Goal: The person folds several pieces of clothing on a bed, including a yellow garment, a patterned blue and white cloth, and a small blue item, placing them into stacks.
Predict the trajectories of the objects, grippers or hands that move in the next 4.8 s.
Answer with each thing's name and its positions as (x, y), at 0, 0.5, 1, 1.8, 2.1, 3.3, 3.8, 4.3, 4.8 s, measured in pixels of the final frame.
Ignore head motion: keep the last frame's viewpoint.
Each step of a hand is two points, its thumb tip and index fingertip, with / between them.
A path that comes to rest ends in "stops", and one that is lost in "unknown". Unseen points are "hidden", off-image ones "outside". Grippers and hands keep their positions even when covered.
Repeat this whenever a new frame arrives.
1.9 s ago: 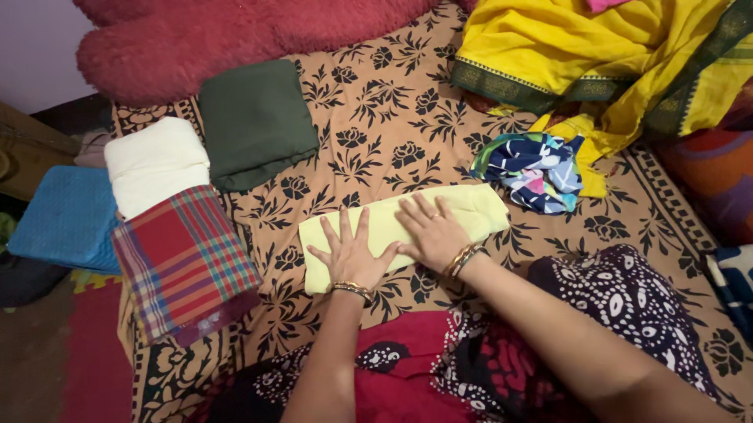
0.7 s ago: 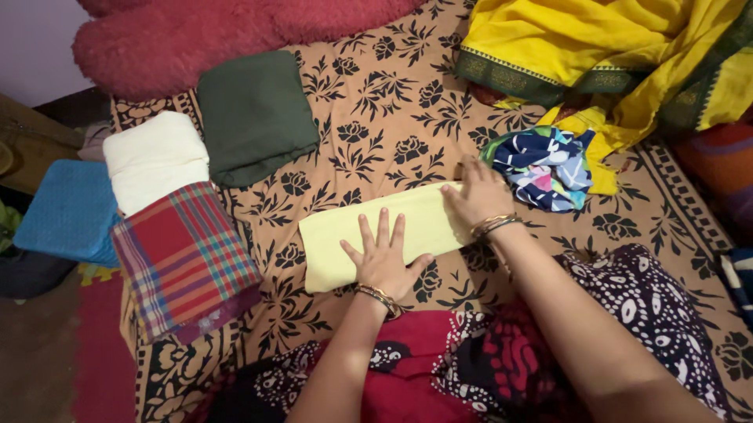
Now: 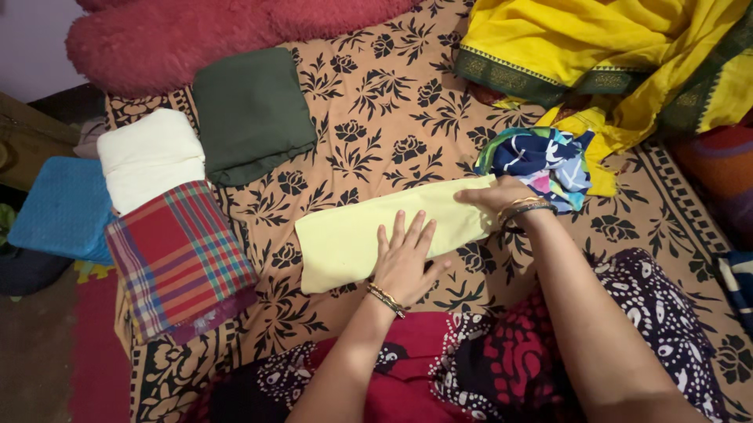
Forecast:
pale yellow garment: (394, 229) (387, 229) (373, 238) (372, 238) (375, 236) (372, 236) (389, 227) (479, 158) (451, 187)
left hand: (449, 262)/(430, 219) (431, 231)/(427, 208) (356, 205)/(392, 206) (375, 218)/(380, 213) (374, 218)/(376, 214) (333, 237)/(323, 223) (327, 235)/(320, 225) (368, 224)/(369, 230) (343, 200)/(378, 203)
right hand: (457, 198)/(484, 200) (444, 204)/(485, 181) (400, 217)/(423, 189) (379, 278)/(389, 208) (379, 272)/(386, 208) (411, 221)/(407, 201) (450, 192)/(445, 179) (558, 112)/(529, 82) (396, 227)/(401, 186)

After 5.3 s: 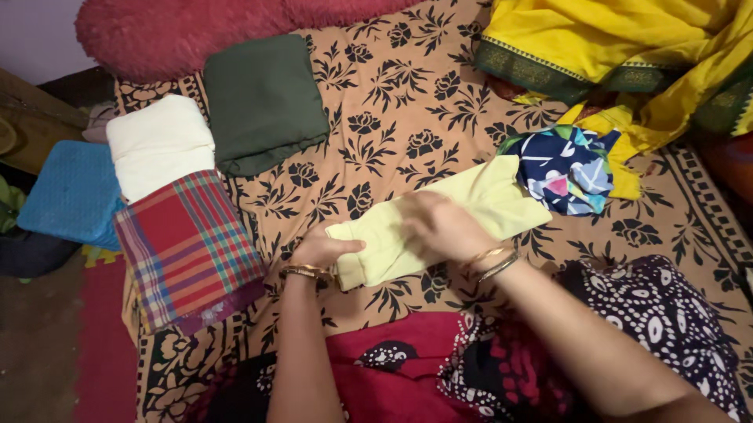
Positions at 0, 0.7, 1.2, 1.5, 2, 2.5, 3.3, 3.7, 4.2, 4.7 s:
pale yellow garment: (429, 223) (404, 229) (418, 223) (418, 224) (418, 224) (420, 223) (417, 224) (417, 224) (402, 216) (397, 223)
left hand: (363, 242)/(356, 223) (330, 224)/(302, 199) (412, 242)/(411, 227) (406, 235)/(405, 236) (405, 236)/(405, 235) (409, 240)/(399, 215) (413, 238)/(375, 200) (413, 236)/(376, 198) (462, 272)/(451, 226) (473, 224)/(457, 189)
right hand: (409, 224)/(403, 195) (479, 191)/(466, 174) (484, 213)/(478, 199) (473, 195)/(481, 193) (464, 215)/(467, 196) (462, 189)/(463, 185) (424, 224)/(427, 185) (437, 205)/(450, 170) (471, 193)/(514, 189) (469, 192)/(482, 179)

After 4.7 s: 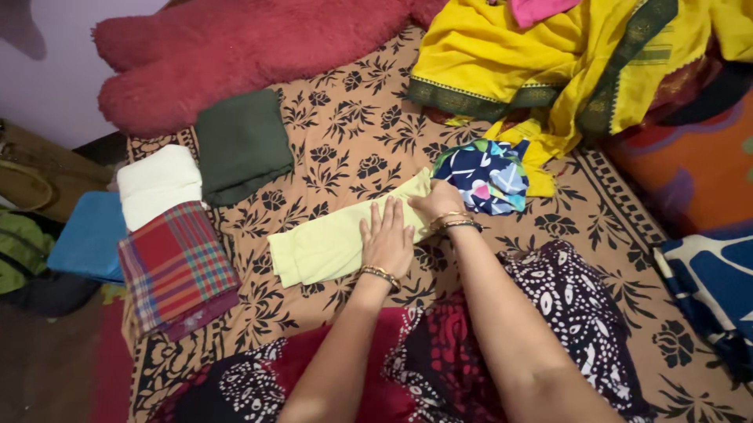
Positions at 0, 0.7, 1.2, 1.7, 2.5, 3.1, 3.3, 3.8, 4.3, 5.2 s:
pale yellow garment: (351, 235) (353, 233) (365, 233) (352, 228) (361, 222) (344, 229) (338, 237) stops
left hand: (410, 228)/(396, 200) (413, 225)/(399, 194) (428, 237)/(422, 211) (326, 246)/(288, 268) (310, 234)/(321, 239) (307, 232)/(315, 241) (304, 234)/(306, 237) (340, 229)/(330, 211) (325, 233)/(317, 218) (369, 229)/(352, 203)
right hand: (409, 202)/(423, 191) (420, 208)/(437, 201) (414, 199)/(430, 186) (380, 207)/(393, 189) (324, 241)/(331, 218) (317, 260)/(309, 240) (325, 257)/(315, 222) (332, 277)/(323, 237) (341, 244)/(337, 218) (350, 247)/(347, 210)

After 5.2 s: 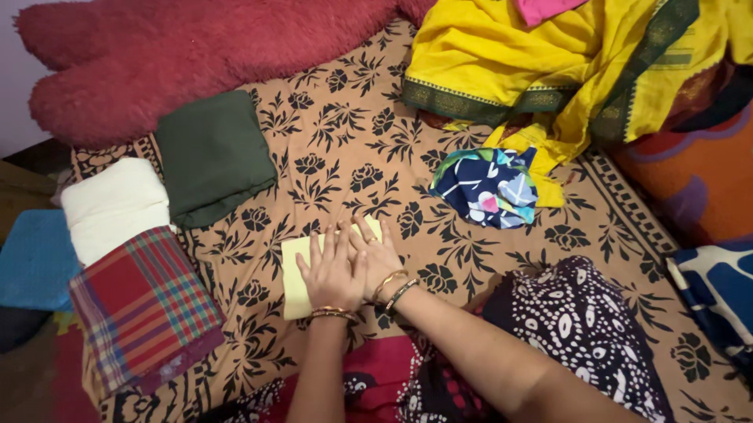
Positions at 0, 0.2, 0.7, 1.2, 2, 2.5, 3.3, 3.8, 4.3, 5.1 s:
pale yellow garment: (335, 264) (335, 264) (335, 264) (338, 262) (359, 277) (383, 419) (365, 382) (321, 311) (105, 210) (103, 206)
left hand: (364, 252)/(344, 222) (339, 246)/(322, 230) (313, 249)/(299, 231) (304, 248)/(285, 251) (369, 284)/(364, 255) (334, 422)/(364, 356) (325, 364)/(338, 340) (163, 279)/(144, 274) (66, 311)/(111, 268) (75, 308)/(119, 266)
right hand: (344, 271)/(337, 229) (343, 261)/(337, 234) (342, 261)/(336, 234) (371, 238)/(386, 233) (402, 255)/(378, 252) (405, 367)/(389, 345) (389, 359)/(377, 343) (341, 305)/(341, 300) (129, 203)/(127, 184) (121, 206)/(118, 163)

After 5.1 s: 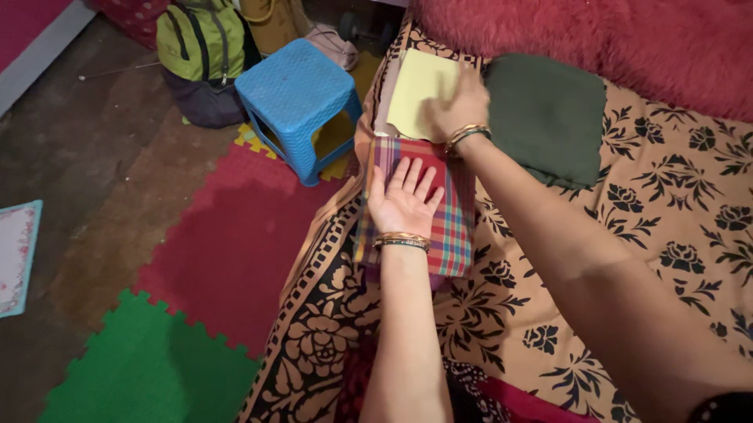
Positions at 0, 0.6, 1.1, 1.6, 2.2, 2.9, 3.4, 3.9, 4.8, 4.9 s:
navy floral patterned cloth: outside outside outside outside outside outside outside (626, 382) (608, 324) (611, 323)
left hand: (374, 168)/(408, 155) (376, 168)/(409, 156) (392, 174)/(425, 157) (401, 246)/(437, 221) (444, 294)/(465, 269) (496, 308)/(503, 295) (620, 422)/(638, 374) (592, 345)/(600, 331) (507, 285)/(476, 273) (514, 291)/(479, 271)
right hand: (430, 103)/(461, 66) (459, 177)/(478, 133) (533, 363)/(558, 307) (537, 393)/(552, 341) (648, 405)/(639, 375) outside outside/(651, 418) (647, 403)/(642, 366) (737, 361)/outside (700, 365)/(717, 343)

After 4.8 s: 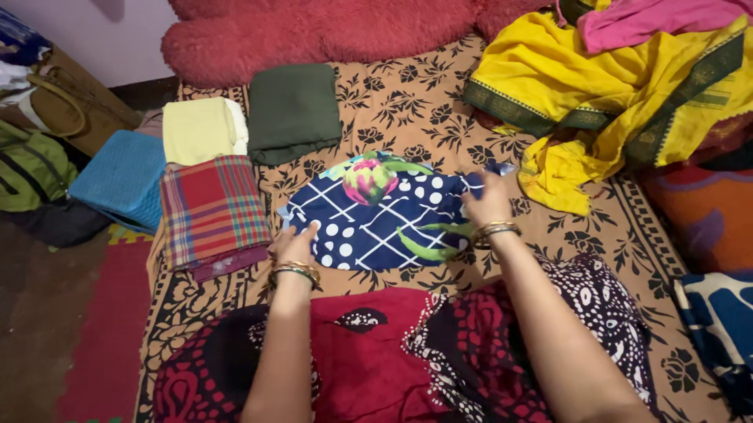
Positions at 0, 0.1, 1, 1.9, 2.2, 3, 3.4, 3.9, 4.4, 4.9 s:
navy floral patterned cloth: (386, 214) (390, 212) (419, 195) (381, 233) (365, 230) (426, 160) (421, 157) (418, 182) (416, 180) (405, 194)
left hand: (312, 224)/(301, 228) (323, 226)/(304, 226) (375, 241)/(368, 213) (301, 211)/(311, 211) (237, 217)/(238, 191) (358, 227)/(349, 211) (369, 235)/(360, 217) (384, 253)/(369, 207) (402, 248)/(396, 209) (347, 233)/(352, 218)
right hand: (466, 194)/(479, 170) (450, 209)/(454, 189) (401, 231)/(400, 227) (406, 256)/(400, 235) (456, 207)/(449, 209) (430, 229)/(427, 208) (429, 210)/(445, 186) (379, 242)/(370, 235) (391, 232)/(383, 228) (449, 209)/(439, 188)

